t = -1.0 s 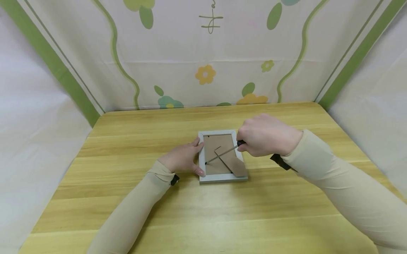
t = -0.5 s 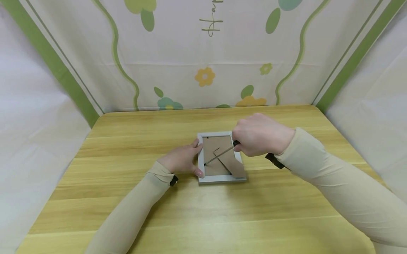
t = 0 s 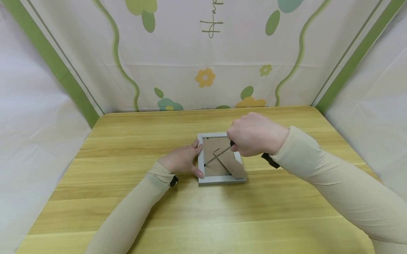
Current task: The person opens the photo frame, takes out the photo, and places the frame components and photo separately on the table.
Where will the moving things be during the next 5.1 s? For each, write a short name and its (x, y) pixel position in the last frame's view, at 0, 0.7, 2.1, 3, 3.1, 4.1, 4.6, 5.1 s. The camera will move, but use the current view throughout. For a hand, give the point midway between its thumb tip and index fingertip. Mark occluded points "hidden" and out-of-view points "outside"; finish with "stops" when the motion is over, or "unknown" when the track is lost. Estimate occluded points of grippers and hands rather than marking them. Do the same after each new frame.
screwdriver with black and yellow handle: (229, 147) (220, 150) (213, 152) (209, 152) (209, 152) (205, 158) (204, 158) (211, 151)
right hand: (239, 149) (230, 147) (224, 143) (215, 140) (215, 140) (208, 143) (207, 143) (219, 143)

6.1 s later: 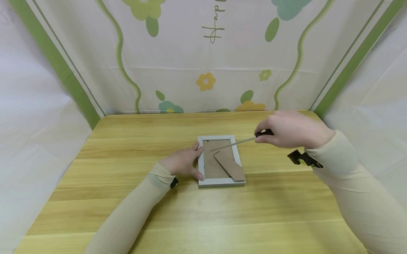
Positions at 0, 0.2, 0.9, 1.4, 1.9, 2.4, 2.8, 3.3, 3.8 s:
screwdriver with black and yellow handle: (250, 139) (256, 143) (273, 142) (276, 147) (275, 153) stops
right hand: (257, 143) (262, 146) (279, 149) (282, 153) (280, 159) (280, 159) (272, 154) (247, 174) unknown

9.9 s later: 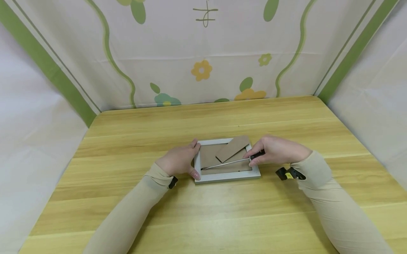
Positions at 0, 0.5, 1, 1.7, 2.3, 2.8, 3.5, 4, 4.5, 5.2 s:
screwdriver with black and yellow handle: (242, 159) (241, 160) (231, 154) (215, 151) (208, 151) (232, 139) (247, 153) (247, 152) (243, 155) (242, 154)
right hand: (249, 166) (245, 164) (243, 160) (228, 154) (218, 152) (239, 145) (257, 155) (258, 154) (255, 156) (253, 155)

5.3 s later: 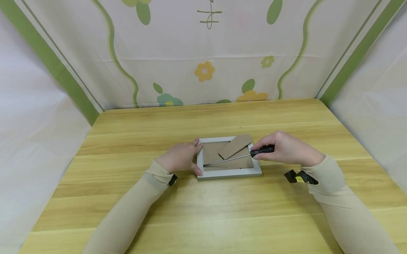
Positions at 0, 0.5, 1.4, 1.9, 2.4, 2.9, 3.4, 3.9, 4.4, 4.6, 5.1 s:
screwdriver with black and yellow handle: (244, 156) (244, 157) (244, 157) (240, 152) (227, 148) (219, 147) (213, 148) (218, 147) (241, 145) (245, 149) (246, 154)
right hand: (255, 157) (254, 158) (253, 158) (248, 154) (235, 149) (227, 147) (219, 147) (225, 147) (247, 148) (252, 151) (254, 155)

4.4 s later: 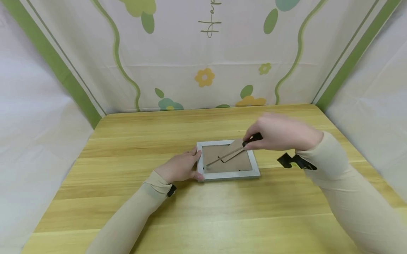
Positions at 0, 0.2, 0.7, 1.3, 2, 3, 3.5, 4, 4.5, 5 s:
screwdriver with black and yellow handle: (240, 147) (244, 151) (244, 156) (243, 157) (238, 158) (207, 153) (202, 154) (200, 155) (198, 155) (202, 152)
right hand: (245, 150) (250, 152) (252, 157) (250, 158) (244, 159) (209, 145) (200, 142) (195, 144) (192, 142) (200, 143)

